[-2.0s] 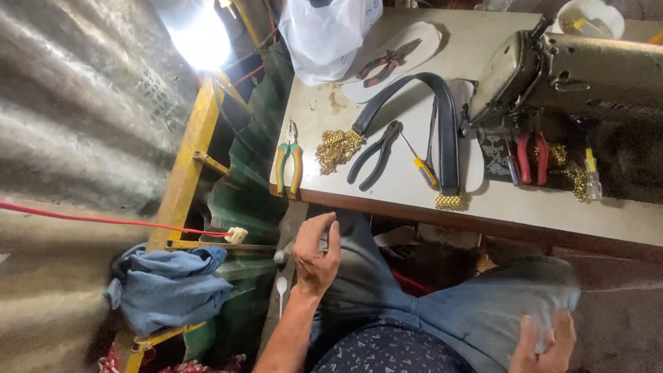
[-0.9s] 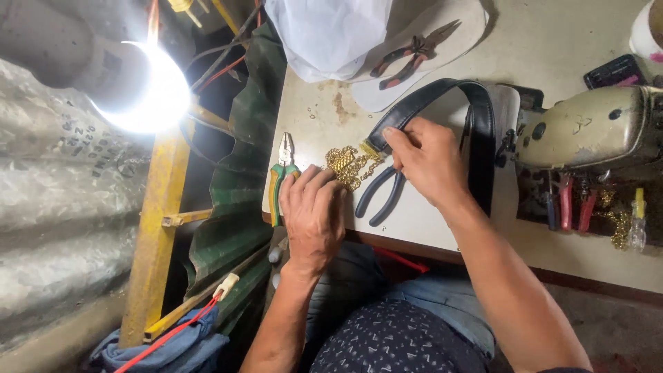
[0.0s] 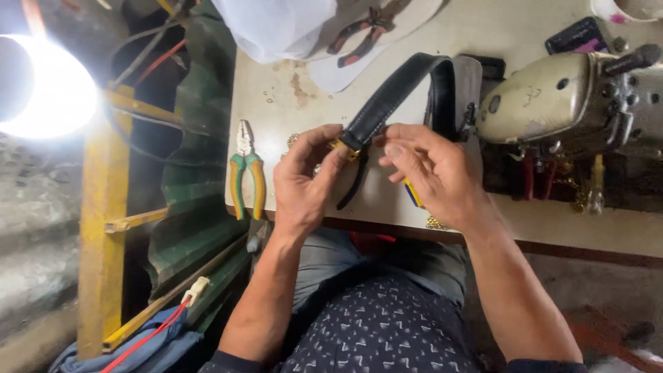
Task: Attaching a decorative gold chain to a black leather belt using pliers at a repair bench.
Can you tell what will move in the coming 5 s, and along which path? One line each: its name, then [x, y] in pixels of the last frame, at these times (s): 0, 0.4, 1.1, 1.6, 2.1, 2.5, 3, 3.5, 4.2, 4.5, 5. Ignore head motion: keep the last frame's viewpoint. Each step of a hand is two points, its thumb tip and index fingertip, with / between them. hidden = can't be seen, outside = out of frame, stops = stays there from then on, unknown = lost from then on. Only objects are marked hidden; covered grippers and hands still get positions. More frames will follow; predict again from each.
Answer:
black leather strap with gold ends: [433, 62] [425, 60] [415, 60] [409, 64] stops
gold chain: [295, 142] [295, 142] [295, 142] [295, 142] [295, 142] [293, 160] [293, 157] [302, 151] [308, 167] [301, 161] [288, 154]
left hand: [347, 152]/[337, 127] [344, 157]/[331, 133] [348, 179]/[342, 145] [290, 191]/[285, 180] [295, 191]/[290, 176] [277, 183]/[274, 168] [301, 159]/[291, 129] [292, 148]/[293, 125] [301, 178]/[303, 148] [292, 171]/[296, 157] [281, 165]/[286, 155]
right hand: [389, 151]/[385, 136] [462, 216]/[471, 202] [439, 220]/[465, 201] [346, 172]/[337, 163] [299, 146]/[297, 139] [302, 126]/[298, 122] [302, 137]/[287, 126] [323, 136]/[313, 164] [323, 164]/[309, 168] [319, 158]/[306, 163] [309, 157]/[301, 151]

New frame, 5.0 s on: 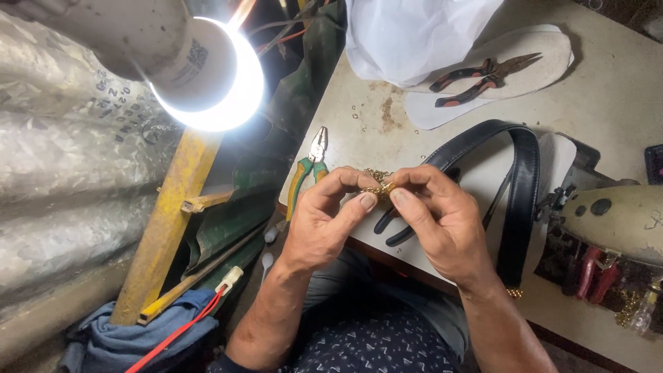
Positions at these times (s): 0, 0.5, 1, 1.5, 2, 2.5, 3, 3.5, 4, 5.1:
gold chain: [379, 186] [379, 186] [381, 194] [373, 188] [377, 183] [374, 188] [378, 190] [378, 191] [365, 190] [366, 192]
green and yellow pliers: [312, 167] [312, 167] [312, 167] [312, 167] [312, 167] [312, 167] [312, 167] [309, 194] [313, 213] [330, 211]
left hand: [371, 197]/[377, 186] [376, 195]/[380, 182] [369, 189]/[377, 180] [367, 191]/[374, 180] [373, 193]/[380, 184] [356, 198]/[358, 186] [335, 189]/[306, 167] [294, 210]/[309, 184] [327, 220]/[320, 233] [335, 216]/[322, 214]
right hand: [400, 198]/[390, 187] [393, 190]/[388, 178] [398, 188]/[385, 185] [387, 200]/[379, 191] [389, 190]/[387, 187] [402, 187]/[397, 183] [414, 187]/[410, 182] [403, 177]/[399, 172] [380, 180]/[375, 176] [375, 182]/[371, 180]

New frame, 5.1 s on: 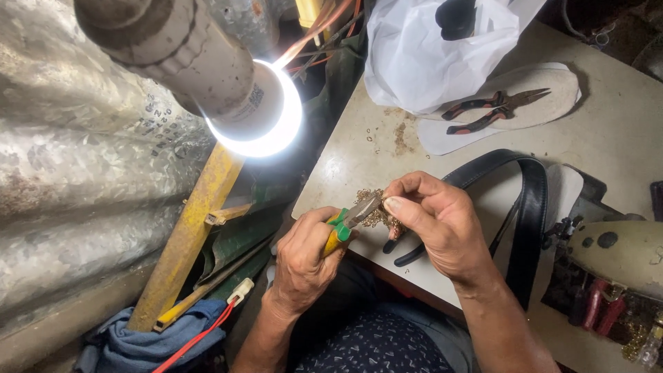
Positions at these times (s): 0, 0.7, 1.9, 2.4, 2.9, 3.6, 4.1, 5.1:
gold chain: [379, 211] [381, 210] [393, 209] stops
green and yellow pliers: [343, 228] [340, 231] [361, 232] [356, 231] [362, 231] [359, 230] [358, 230] [362, 246]
red-handled pliers: [605, 301] [605, 301] [605, 301] [605, 301] [605, 301] [620, 319] [630, 331] [494, 297]
left hand: [349, 234]/[337, 230] [357, 239]/[353, 233] [369, 241]/[365, 242] [362, 240]/[359, 241] [368, 240]/[360, 248] [366, 240]/[356, 252] [364, 239]/[358, 244] [366, 257]/[368, 253]
right hand: [390, 202]/[386, 201] [393, 200]/[383, 195] [490, 262]/[496, 252] [501, 285]/[512, 274] [490, 283]/[507, 275] [596, 290]/[619, 297] [644, 338]/[640, 330] [479, 317]/[474, 306]

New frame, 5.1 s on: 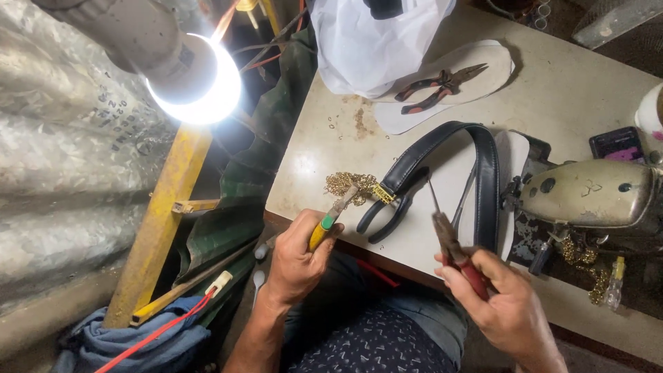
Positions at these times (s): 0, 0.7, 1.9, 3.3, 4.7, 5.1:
green and yellow pliers: [328, 221] [328, 222] [335, 226] [323, 225] [334, 234] [339, 234]
red-handled pliers: [458, 255] [408, 202] [419, 209] [417, 211] [423, 215] [420, 208]
left hand: [335, 234]/[337, 229] [337, 233]/[332, 232] [337, 232]/[324, 242] [337, 232]/[326, 238] [330, 238]/[313, 253] [337, 243]/[325, 254]
right hand: [446, 274]/[441, 267] [425, 211]/[435, 219] [441, 217]/[428, 195] [428, 226]/[430, 211] [453, 217]/[422, 193] [447, 197]/[427, 187]

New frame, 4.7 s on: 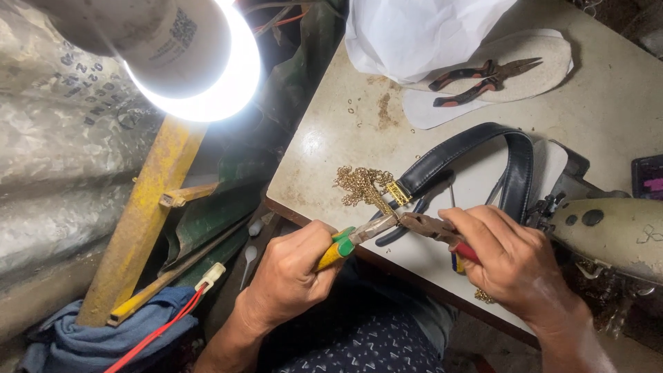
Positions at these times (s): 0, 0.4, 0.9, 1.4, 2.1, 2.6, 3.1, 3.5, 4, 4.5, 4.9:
gold chain: [366, 188] [366, 188] [366, 187] [364, 187] [364, 188] [365, 188] [367, 188] [374, 190] [382, 194] [392, 214] [393, 219]
green and yellow pliers: [346, 243] [350, 242] [351, 237] [344, 231] [344, 235] [345, 235] [348, 235] [340, 222] [322, 174] stops
red-handled pliers: [451, 237] [450, 231] [448, 224] [471, 220] [475, 211] [468, 209] [487, 208] stops
left hand: [341, 247]/[321, 264] [347, 252]/[333, 263] [365, 253]/[348, 263] [346, 243]/[336, 254] [333, 236]/[324, 256] [344, 238]/[341, 247] [348, 238]/[344, 248] [344, 226]/[330, 236] [326, 191]/[311, 196] [391, 224]/[395, 207] [390, 217]/[388, 215]
right hand: [478, 238]/[450, 208] [477, 217]/[456, 203] [454, 217]/[456, 197] [460, 228]/[474, 201] [462, 219]/[489, 203] [447, 214]/[468, 200] [402, 217]/[399, 204] [412, 204]/[408, 199] [422, 203]/[412, 199] [409, 214]/[400, 211] [403, 223]/[396, 222]

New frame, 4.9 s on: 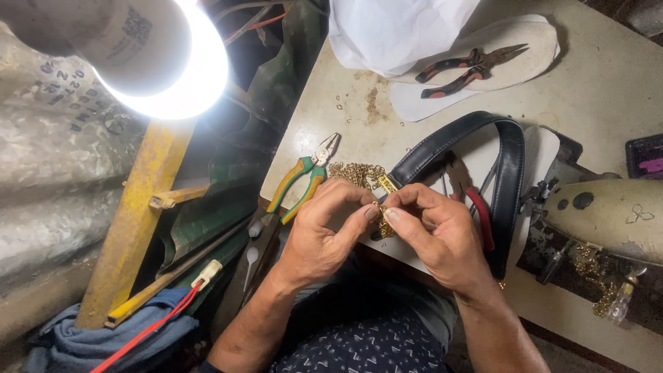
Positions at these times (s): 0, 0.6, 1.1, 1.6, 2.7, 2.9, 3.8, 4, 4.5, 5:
right hand: [392, 214]/[386, 214] [391, 205]/[384, 209] [384, 209]/[377, 213] [382, 218]/[377, 212] [379, 211]/[377, 202] [376, 213]/[374, 208] [395, 212]/[384, 212] [393, 210]/[383, 211] stops

